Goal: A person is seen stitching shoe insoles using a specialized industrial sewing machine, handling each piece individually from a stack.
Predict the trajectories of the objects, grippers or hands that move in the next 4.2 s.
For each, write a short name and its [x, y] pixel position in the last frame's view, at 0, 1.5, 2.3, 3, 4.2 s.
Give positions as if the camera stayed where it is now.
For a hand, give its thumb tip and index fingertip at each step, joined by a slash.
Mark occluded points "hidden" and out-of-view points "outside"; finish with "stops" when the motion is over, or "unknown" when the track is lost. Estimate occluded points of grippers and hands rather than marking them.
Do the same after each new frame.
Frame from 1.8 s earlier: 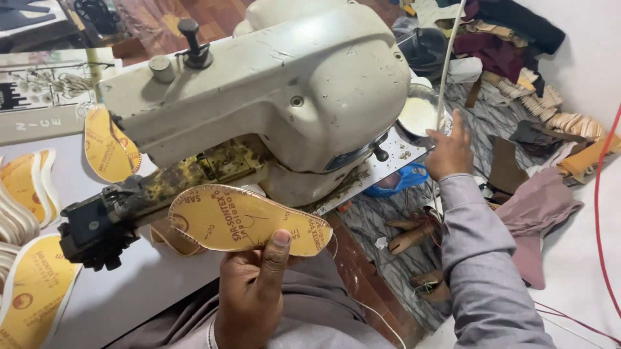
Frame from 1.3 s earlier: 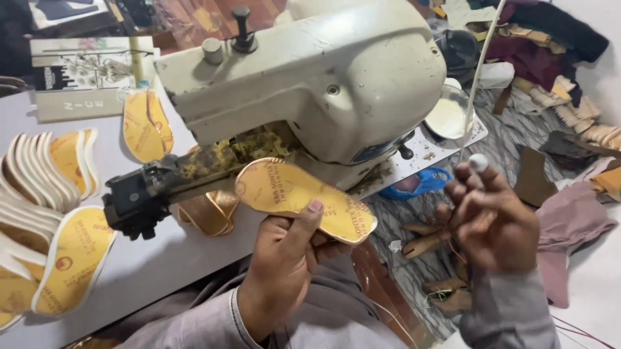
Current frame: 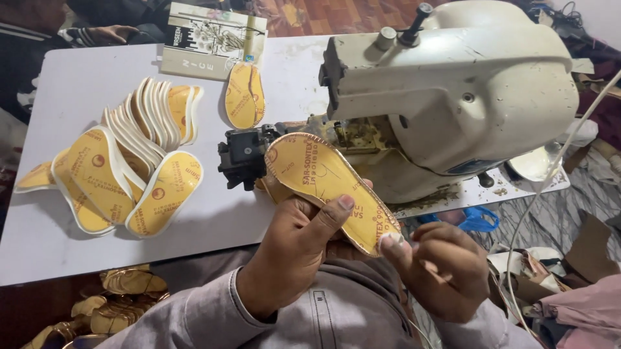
yellow printed insole: [332, 192] [298, 200] [192, 252] [187, 42] [187, 42]
yellow printed insole: [165, 194] [165, 194] [165, 194] [174, 180] [120, 83]
left hand: [351, 202]/[375, 190] [313, 203]/[334, 207] [211, 242]/[231, 244] [198, 169]/[176, 149] [113, 105]/[102, 79]
right hand: [384, 239]/[403, 249] [357, 243]/[386, 260] [233, 307]/[260, 272] [238, 196]/[249, 172] [163, 48]/outside

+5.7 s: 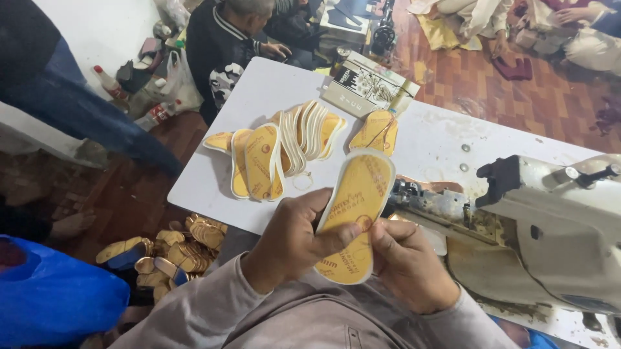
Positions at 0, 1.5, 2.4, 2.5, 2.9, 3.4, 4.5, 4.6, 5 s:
yellow printed insole: [354, 215] [387, 188] [359, 171] [360, 169] [379, 180] [370, 205] [360, 172] stops
left hand: [358, 229]/[347, 226] [389, 188]/[378, 174] [366, 175]/[350, 182] [366, 175]/[348, 184] [387, 177]/[385, 156] [385, 193]/[367, 186] [365, 174]/[356, 178] [363, 181]/[359, 182] [362, 182]/[303, 163]
right hand: [374, 233]/[350, 237] [502, 196]/[551, 150] stops

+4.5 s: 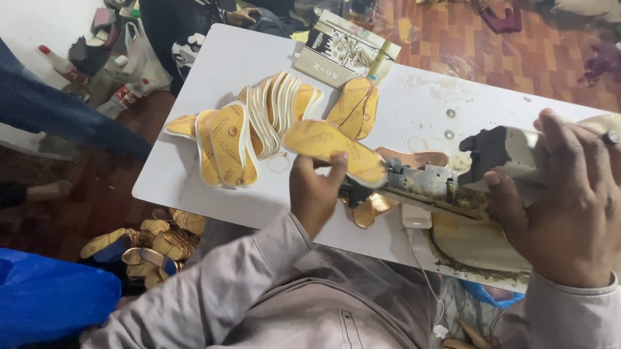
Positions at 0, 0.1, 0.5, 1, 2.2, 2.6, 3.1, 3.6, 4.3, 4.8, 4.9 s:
yellow printed insole: [336, 152] [332, 158] [334, 155] [360, 169] [353, 145] [478, 273] outside outside [538, 333] [509, 331] [504, 330]
left hand: [343, 153]/[334, 157] [341, 161]/[337, 162] [341, 160]/[274, 145] [375, 167]/[377, 161] [347, 132]/[352, 125] [498, 280]/[502, 242] outside outside/[606, 327] [577, 333]/[572, 308] [568, 333]/[561, 308] [560, 328]/[553, 298]
right hand: [494, 171]/[547, 116] [494, 172]/[548, 116] [493, 172]/[548, 115] [488, 173]/[545, 118] [531, 188]/[583, 149] [515, 279]/[518, 274] outside outside outside outside outside/[602, 341]

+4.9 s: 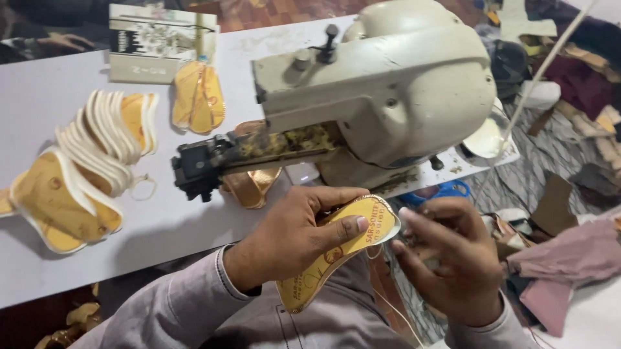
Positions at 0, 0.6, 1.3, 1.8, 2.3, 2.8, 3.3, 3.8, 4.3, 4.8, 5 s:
yellow printed insole: [336, 248] [304, 242] [320, 247] [307, 222] [301, 220] [287, 211] [282, 210] [135, 99] [169, 94] stops
yellow printed insole: [62, 197] [62, 197] [62, 197] [62, 197] [62, 197] [62, 197] [62, 197] [62, 197] [62, 197] [80, 187] [61, 204]
left hand: [364, 224]/[372, 196] [302, 233]/[304, 187] [319, 226]/[322, 190] [301, 210]/[296, 171] [297, 202]/[291, 165] [278, 199]/[265, 164] [273, 197]/[260, 161] [110, 86]/[116, 47] [77, 156]/[61, 136] [94, 195]/[12, 191] [45, 203]/[10, 191]
right hand: [398, 245]/[408, 214] [334, 213]/[337, 214] [350, 230]/[358, 230] [341, 208]/[347, 210] [343, 211]/[329, 209] [334, 217]/[318, 205] [326, 223]/[310, 204] [305, 208]/[291, 179] [297, 214]/[286, 190] [208, 259]/[174, 243] [205, 261]/[178, 233]

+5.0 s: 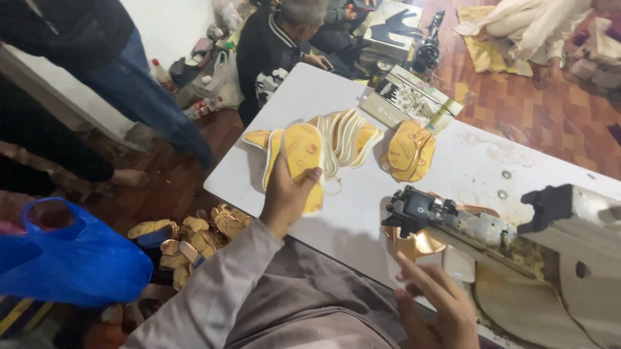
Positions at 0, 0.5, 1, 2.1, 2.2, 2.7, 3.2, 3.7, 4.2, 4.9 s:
yellow printed insole: [304, 167] [348, 199] [354, 187] [417, 234] [424, 232] [421, 210] [416, 202] [417, 182] [386, 184] [405, 201]
left hand: [316, 166]/[297, 144] [347, 204]/[350, 181] [355, 193]/[361, 174] [424, 256]/[410, 232] [421, 244]/[417, 217] [426, 207]/[418, 200] [421, 197]/[413, 184] [422, 176]/[410, 174] [403, 195]/[389, 207] [424, 201]/[422, 189]
right hand: [399, 284]/[400, 251] [388, 236]/[396, 204] [393, 285]/[397, 244] [439, 254]/[432, 255] [460, 250]/[449, 241] [579, 251]/outside [551, 237]/outside [551, 234]/outside [550, 235]/outside [548, 241]/outside

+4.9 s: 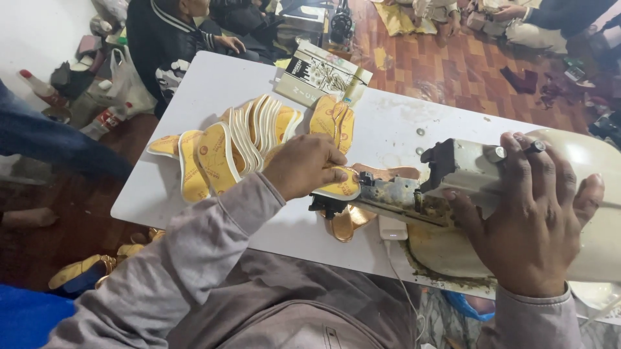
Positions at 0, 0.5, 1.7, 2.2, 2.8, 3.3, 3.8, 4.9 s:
yellow printed insole: [332, 180] [326, 193] [308, 172] [324, 174] [331, 182] [334, 209] [311, 154] [335, 261]
left hand: [346, 178]/[343, 166] [348, 181]/[331, 175] [318, 172]/[317, 173] [322, 170]/[306, 139] [345, 172]/[341, 157] [345, 192]/[319, 188] [303, 145]/[309, 156] [331, 257]/[321, 239]
right hand: [450, 194]/[507, 140] [450, 189]/[507, 138] [447, 187]/[506, 139] [449, 195]/[509, 139] [447, 196]/[510, 138] [447, 190]/[506, 139] [487, 209]/[535, 180] [349, 292]/[355, 300]

